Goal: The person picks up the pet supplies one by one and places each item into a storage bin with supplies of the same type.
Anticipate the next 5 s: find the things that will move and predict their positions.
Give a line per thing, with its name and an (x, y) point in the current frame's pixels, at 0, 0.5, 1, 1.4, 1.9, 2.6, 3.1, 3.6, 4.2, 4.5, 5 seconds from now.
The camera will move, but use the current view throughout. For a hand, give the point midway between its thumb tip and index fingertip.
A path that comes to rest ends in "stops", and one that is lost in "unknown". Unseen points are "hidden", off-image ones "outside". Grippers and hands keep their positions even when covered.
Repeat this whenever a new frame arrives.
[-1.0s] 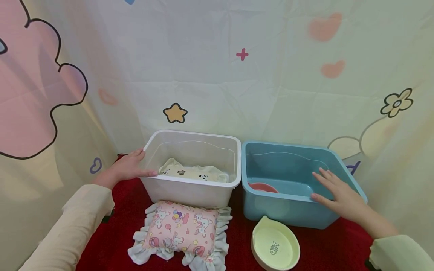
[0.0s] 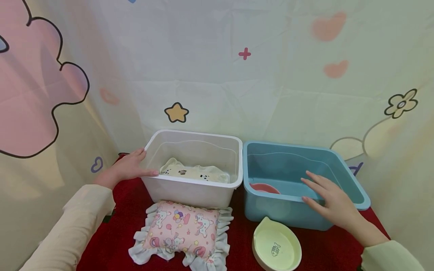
right hand: (298, 187) (294, 191) (291, 195) (288, 198) (288, 205) (282, 213) (282, 218) (282, 223) (284, 227) stops

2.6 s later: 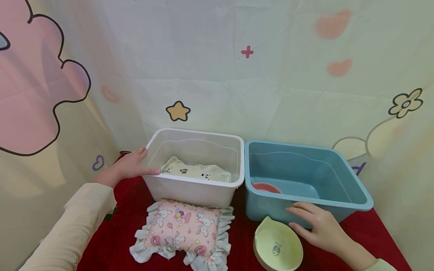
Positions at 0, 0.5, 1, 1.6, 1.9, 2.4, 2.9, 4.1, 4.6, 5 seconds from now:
right hand: (284, 213) (283, 218) (284, 223) (285, 227) (286, 228) (286, 230) (285, 232) (281, 230) (284, 231) (286, 232)

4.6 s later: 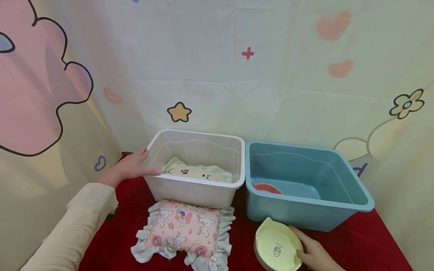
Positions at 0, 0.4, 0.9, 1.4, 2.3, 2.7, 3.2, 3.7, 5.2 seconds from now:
pale yellow cat-ear pet bowl: (279, 246) (278, 246) (279, 246) (279, 246) (279, 248) (278, 246) (279, 244) (280, 243) (288, 234)
right hand: (285, 232) (287, 233) (288, 233) (289, 232) (289, 233) (287, 230) (288, 227) (289, 225) (295, 211)

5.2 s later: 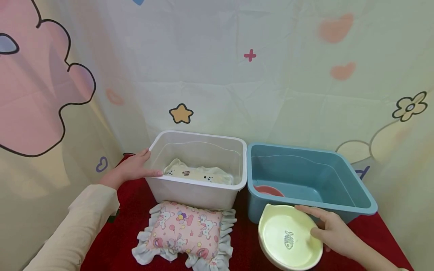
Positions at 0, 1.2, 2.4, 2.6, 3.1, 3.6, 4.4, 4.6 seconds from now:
pale yellow cat-ear pet bowl: (290, 237) (301, 218) (307, 198) (307, 195) (307, 190) (306, 183) (305, 176) (305, 174)
right hand: (297, 213) (309, 193) (316, 177) (316, 175) (315, 170) (314, 164) (313, 157) (313, 156)

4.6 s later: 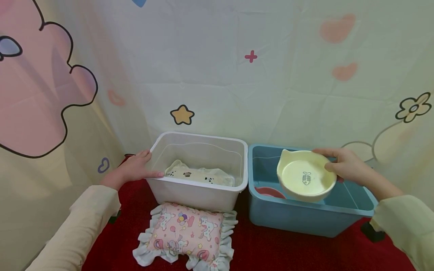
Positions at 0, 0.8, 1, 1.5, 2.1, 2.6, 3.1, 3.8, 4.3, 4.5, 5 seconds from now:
pale yellow cat-ear pet bowl: (307, 175) (307, 174) (307, 173) (307, 172) (307, 171) (309, 171) (311, 170) (313, 171) stops

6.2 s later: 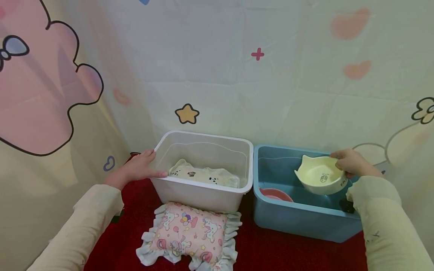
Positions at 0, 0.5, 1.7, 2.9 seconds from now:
pale yellow cat-ear pet bowl: (322, 175) (321, 176) (317, 183) (315, 187)
right hand: (329, 159) (327, 160) (323, 166) (320, 170)

